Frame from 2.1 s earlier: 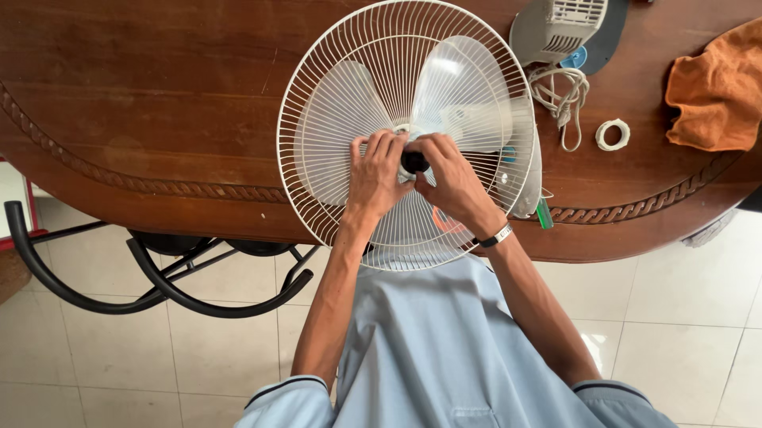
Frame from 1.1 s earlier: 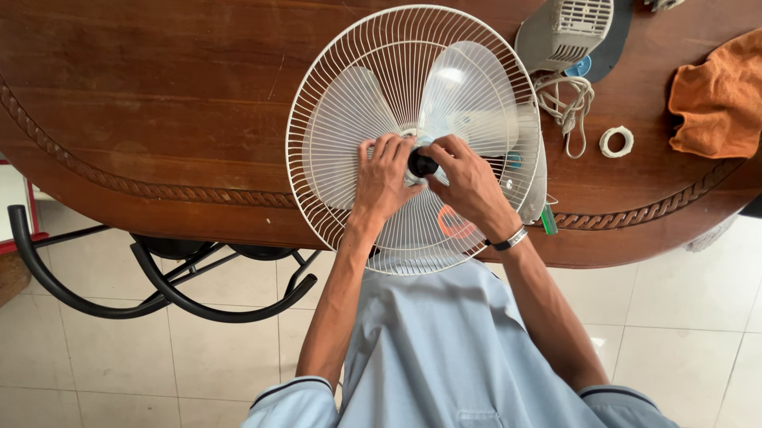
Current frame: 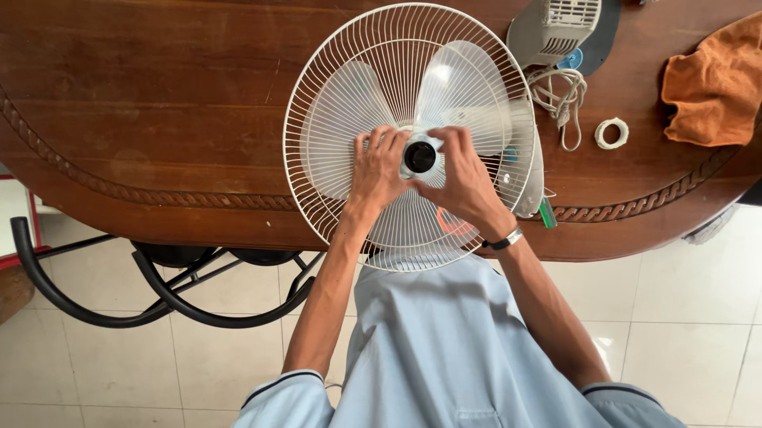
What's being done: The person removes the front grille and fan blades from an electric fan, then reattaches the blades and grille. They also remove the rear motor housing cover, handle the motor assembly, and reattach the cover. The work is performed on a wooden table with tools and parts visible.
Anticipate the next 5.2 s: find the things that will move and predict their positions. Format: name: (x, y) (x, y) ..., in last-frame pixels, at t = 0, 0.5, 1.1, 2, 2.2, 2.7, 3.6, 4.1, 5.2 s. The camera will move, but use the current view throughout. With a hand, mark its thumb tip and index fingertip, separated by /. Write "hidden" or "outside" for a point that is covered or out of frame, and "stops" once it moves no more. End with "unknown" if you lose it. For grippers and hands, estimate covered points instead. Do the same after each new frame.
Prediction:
left hand: (417, 185)/(409, 133) (418, 180)/(411, 133) (419, 182)/(416, 134) (418, 185)/(410, 130) (417, 184)/(411, 132) (414, 182)/(415, 136) (420, 183)/(414, 137) (418, 181)/(420, 139) (407, 170)/(405, 158)
right hand: (414, 185)/(433, 133) (415, 177)/(437, 146) (493, 130)/(500, 104) (406, 174)/(436, 137) (411, 171)/(428, 144) (411, 181)/(437, 139) (421, 177)/(415, 148) (417, 176)/(429, 141) (431, 161)/(442, 169)

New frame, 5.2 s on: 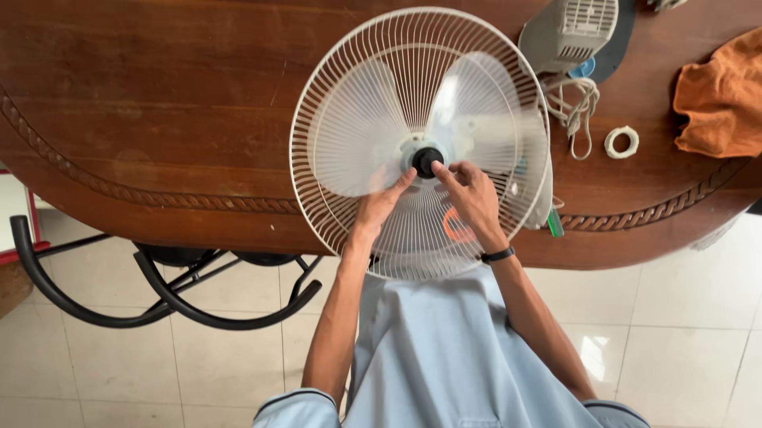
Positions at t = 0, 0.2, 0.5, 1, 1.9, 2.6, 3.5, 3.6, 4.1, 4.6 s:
black blade cap: (427, 163) (426, 163) (425, 161) (428, 159) (420, 144) (424, 138) (431, 135) (430, 137) (436, 130) (435, 136)
translucent three-blade fan propeller: (423, 158) (422, 159) (419, 157) (422, 154) (418, 142) (425, 136) stops
left hand: (412, 173)/(410, 160) (412, 169)/(410, 161) (408, 166)/(411, 157) (412, 172)/(407, 154) (407, 153)/(406, 141) (413, 146)/(409, 132) (414, 145)/(413, 132) (414, 142)/(413, 129) (413, 138)/(411, 125) (413, 145)/(409, 131)
right hand: (436, 165)/(447, 172) (431, 174)/(466, 145) (413, 175)/(437, 153) (431, 164)/(457, 177) (420, 167)/(437, 137) (420, 152)/(433, 129) (427, 119)/(460, 124) (425, 148)/(436, 115) (429, 113)/(465, 123) (418, 119)/(463, 135)

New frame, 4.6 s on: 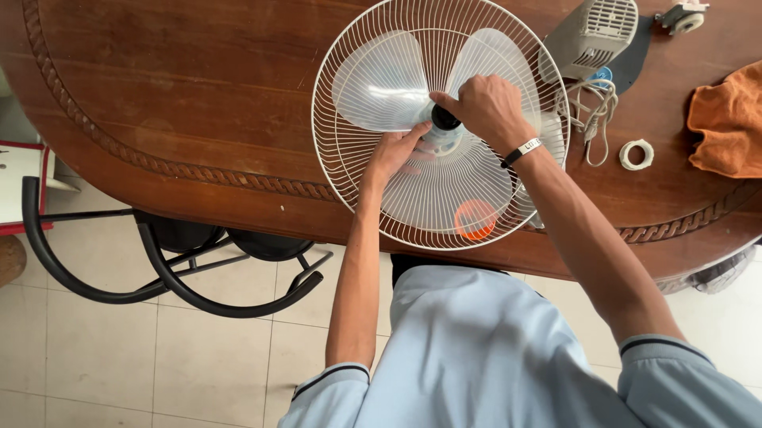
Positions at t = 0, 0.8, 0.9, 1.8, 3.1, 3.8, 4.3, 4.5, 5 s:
black blade cap: (446, 115) (441, 118) (442, 116) (442, 122) (448, 130) (448, 135) stops
translucent three-blade fan propeller: (442, 121) (437, 124) (436, 123) (436, 126) (441, 134) stops
left hand: (425, 123)/(421, 117) (421, 125)/(419, 125) (422, 125)/(418, 121) (422, 126)/(417, 118) (430, 135)/(423, 130) (427, 132)/(428, 134) stops
right hand: (432, 97)/(472, 117) (442, 132)/(443, 103) (443, 129)/(442, 105) (441, 138)/(448, 107) (451, 142)/(447, 115) (441, 130)/(474, 149) (448, 144)/(451, 122) (441, 125)/(461, 136) (445, 148)/(451, 125)

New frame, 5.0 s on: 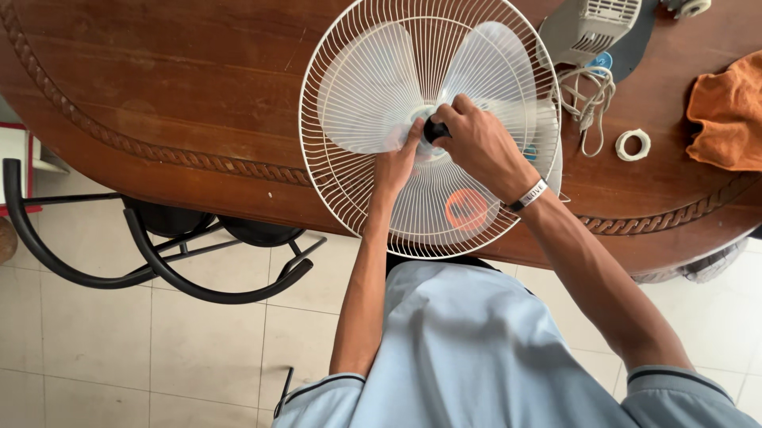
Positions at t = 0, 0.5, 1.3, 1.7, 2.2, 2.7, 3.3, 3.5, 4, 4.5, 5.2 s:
black blade cap: (437, 130) (440, 124) (438, 113) (433, 110) (486, 92) (596, 176) (578, 181) stops
translucent three-blade fan propeller: (430, 130) (432, 125) (431, 117) (431, 116) (435, 115) (428, 120) (420, 129) (418, 134) (437, 138) (433, 136) (437, 145)
white plastic locking ring: (632, 145) (632, 145) (632, 145) (632, 145) (632, 145) (632, 145) (632, 145) (616, 131) (632, 153) (473, 159) (500, 166)
left hand: (418, 124)/(419, 128) (415, 123)/(420, 123) (411, 113)/(412, 106) (412, 112)/(414, 107) (413, 110)/(414, 104) (425, 121)/(419, 121) (416, 128)/(410, 120) (413, 138)/(408, 133) (438, 140)/(427, 136) (438, 138)/(422, 130) (432, 143)/(428, 132)
right hand: (436, 142)/(442, 118) (427, 108)/(458, 129) (432, 109)/(461, 123) (428, 125)/(451, 99) (491, 78)/(500, 96) (590, 174)/(612, 176) (596, 146)/(644, 129) (590, 144)/(623, 131) (616, 160)/(628, 158) (475, 185)/(471, 160) (509, 173)/(477, 159)

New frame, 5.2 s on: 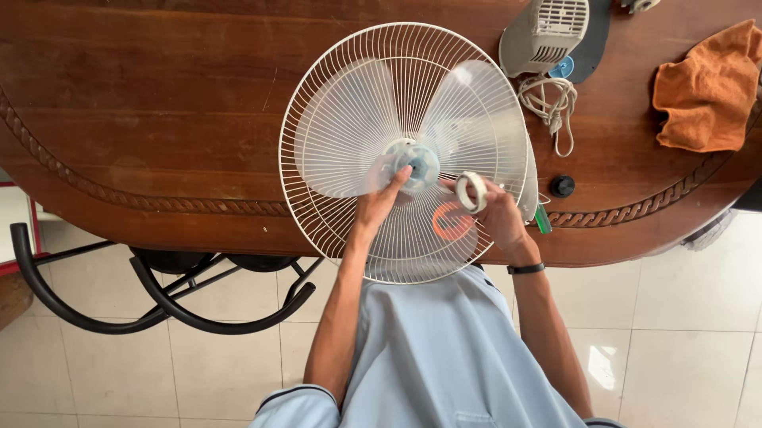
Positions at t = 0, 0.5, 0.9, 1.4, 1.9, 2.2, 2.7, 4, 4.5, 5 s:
translucent three-blade fan propeller: (413, 168) (383, 135) (302, 130) (304, 142) (301, 138) (301, 135) (305, 132) (312, 121) (313, 122) (311, 130)
white plastic locking ring: (472, 191) (478, 173) (406, 162) (400, 155) (401, 154) (402, 152) (401, 155) (407, 155) (407, 163) (400, 162)
left hand: (408, 169)/(405, 155) (369, 136)/(378, 129) (279, 132)/(281, 119) (280, 140)/(280, 130) (279, 141)/(285, 141) (276, 138)/(289, 132) (281, 135)/(291, 129) (290, 126)/(295, 117) (290, 126)/(298, 123) (290, 130)/(300, 123)
right hand: (485, 191)/(454, 178) (493, 171)/(470, 160) (407, 187)/(421, 147) (401, 177)/(406, 141) (406, 183)/(402, 140) (392, 162)/(427, 155) (392, 168)/(411, 136) (396, 159)/(432, 156) (406, 180)/(408, 137) (403, 187)/(404, 136)

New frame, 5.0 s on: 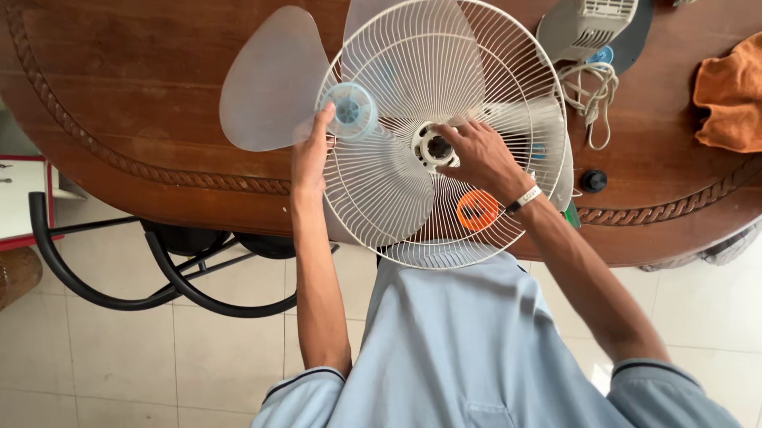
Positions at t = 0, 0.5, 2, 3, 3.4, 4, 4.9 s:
translucent three-blade fan propeller: (348, 111) (345, 114) (340, 117) (338, 117) (340, 121) stops
left hand: (328, 108)/(335, 104) (324, 113)/(331, 112) (319, 116)/(324, 116) (318, 117)/(326, 119) stops
right hand: (433, 175)/(439, 123) (420, 163)/(454, 139) (426, 160)/(453, 134) (408, 148)/(446, 137) (415, 154)/(440, 130) (424, 164)/(438, 122) (426, 161)/(438, 125)

